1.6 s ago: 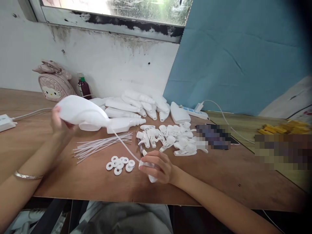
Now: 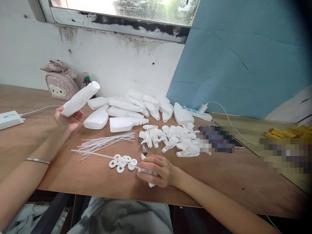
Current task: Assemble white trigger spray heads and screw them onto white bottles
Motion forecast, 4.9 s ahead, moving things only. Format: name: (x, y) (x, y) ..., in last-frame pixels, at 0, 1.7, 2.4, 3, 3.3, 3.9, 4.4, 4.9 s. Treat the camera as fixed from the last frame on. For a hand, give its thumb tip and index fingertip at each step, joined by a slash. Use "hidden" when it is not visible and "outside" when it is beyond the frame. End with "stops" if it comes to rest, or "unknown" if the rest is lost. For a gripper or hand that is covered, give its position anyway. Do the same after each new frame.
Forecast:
white plastic bottle: (79, 99) (107, 115) stops
white trigger spray head: (147, 172) (150, 166) (152, 156) (147, 159) (147, 158) (146, 155) (148, 157) (146, 163)
thin white dip tube: (105, 156) (112, 140) (110, 138) (102, 132) (104, 133) (109, 136) (111, 137) hidden
right hand: (144, 176)/(140, 175) (148, 164)/(142, 163) (145, 159)/(150, 151) (139, 163)/(143, 150) (139, 161)/(142, 150) (144, 156)/(142, 153) (146, 159)/(143, 160) (146, 164)/(142, 164)

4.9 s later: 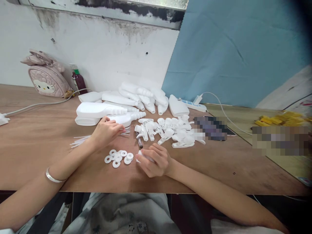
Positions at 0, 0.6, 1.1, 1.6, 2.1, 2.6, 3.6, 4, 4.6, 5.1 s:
white trigger spray head: (141, 156) (141, 155) (141, 156) (141, 157) (140, 157) (140, 156) (121, 134) (114, 128) (117, 133) (119, 134)
left hand: (126, 130)/(123, 130) (114, 139)/(100, 132) (113, 145)/(106, 131) (112, 142)/(107, 137) (110, 142)/(105, 140) (115, 143)/(111, 136) (121, 141)/(128, 131) (118, 132)/(125, 126) (123, 140)/(127, 133) (125, 144)/(128, 135)
right hand: (141, 158)/(138, 158) (141, 157)/(138, 157) (141, 158)/(138, 157) (141, 159)/(137, 158) (140, 160)/(137, 158) (137, 160)/(140, 156) (145, 151)/(139, 153) (142, 147)/(138, 147) (135, 157)/(137, 158) (144, 163)/(151, 171)

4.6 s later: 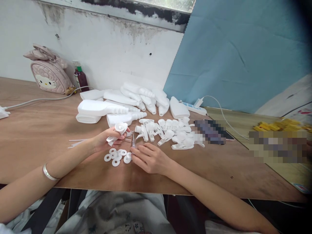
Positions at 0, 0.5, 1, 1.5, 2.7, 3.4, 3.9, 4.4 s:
white trigger spray head: (118, 131) (120, 133) (120, 132) (122, 134) (126, 142) (126, 144) (127, 145) (125, 143)
clear-handled screwdriver: (134, 142) (139, 145) (141, 150) (138, 150) (149, 160) (147, 162) (152, 150) (151, 151)
white ring gasket: (120, 127) (123, 130) (123, 130) (125, 134) (128, 143) (129, 145) (129, 147) (127, 144)
left hand: (124, 139)/(128, 132) (126, 143)/(128, 134) (126, 140)/(126, 132) (127, 142)/(127, 135) (125, 153)/(129, 144) (124, 153)/(129, 147) (124, 153)/(129, 148) (121, 153)/(129, 146)
right hand: (135, 156)/(136, 157) (144, 162)/(150, 171) (149, 168)/(154, 178) (147, 168)/(146, 175) (145, 157)/(140, 157) (142, 158)/(139, 160) (144, 149)/(144, 150) (144, 150)/(143, 149)

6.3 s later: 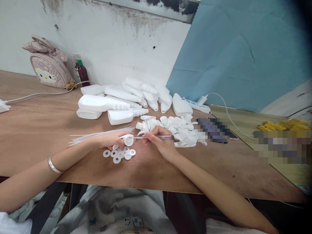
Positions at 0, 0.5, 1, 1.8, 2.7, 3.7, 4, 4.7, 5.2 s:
white trigger spray head: hidden (128, 141) (128, 142) (128, 142) (126, 141) (126, 141) (126, 140) (125, 138) (125, 134)
clear-handled screwdriver: (153, 137) (154, 138) (152, 140) (151, 139) (149, 140) (149, 142) (149, 141) (151, 142) (149, 144)
right hand: (146, 134)/(151, 140) (145, 134)/(151, 141) (144, 136)/(150, 141) (144, 134)/(148, 140) (143, 135)/(146, 141) (141, 137)/(144, 143) (143, 135)/(147, 142) (144, 134)/(148, 142) (141, 138)/(143, 143)

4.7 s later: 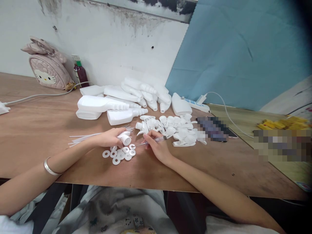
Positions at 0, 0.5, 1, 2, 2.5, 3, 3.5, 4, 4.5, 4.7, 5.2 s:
white trigger spray head: (125, 138) (125, 135) (126, 135) (119, 125) (129, 147) (131, 145) (140, 143) (155, 145) (157, 142) stops
clear-handled screwdriver: (150, 142) (148, 144) (151, 146) (135, 149) stops
left hand: (124, 146)/(128, 138) (126, 143)/(127, 136) (129, 146)/(133, 136) (126, 132)/(130, 126) (130, 154)/(138, 143) (132, 154)/(139, 145) (132, 137)/(140, 131) (126, 160)/(133, 157) unknown
right hand: (143, 134)/(147, 142) (140, 138)/(143, 143) (142, 143)/(141, 142) (135, 160)/(132, 154) (132, 156)/(127, 151) (137, 151)/(134, 149) (142, 145)/(145, 144) (160, 143)/(159, 138) (163, 148)/(163, 139) (147, 166)/(141, 162) (155, 151)/(154, 139)

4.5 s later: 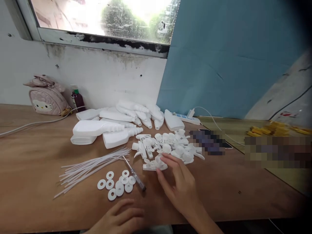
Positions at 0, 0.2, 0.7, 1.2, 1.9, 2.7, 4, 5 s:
white trigger spray head: (155, 164) (155, 164) (155, 164) (157, 168) (130, 205) (133, 207) (133, 210) (132, 212)
white ring gasket: (112, 194) (112, 194) (112, 194) (110, 188) (113, 199) (134, 209) stops
right hand: (161, 171)/(160, 161) (147, 195)/(140, 191) (154, 174)/(152, 161) (158, 171)/(160, 162) (130, 216)/(134, 195) (133, 216)/(133, 197) (135, 225)/(133, 215) (135, 224)/(135, 218)

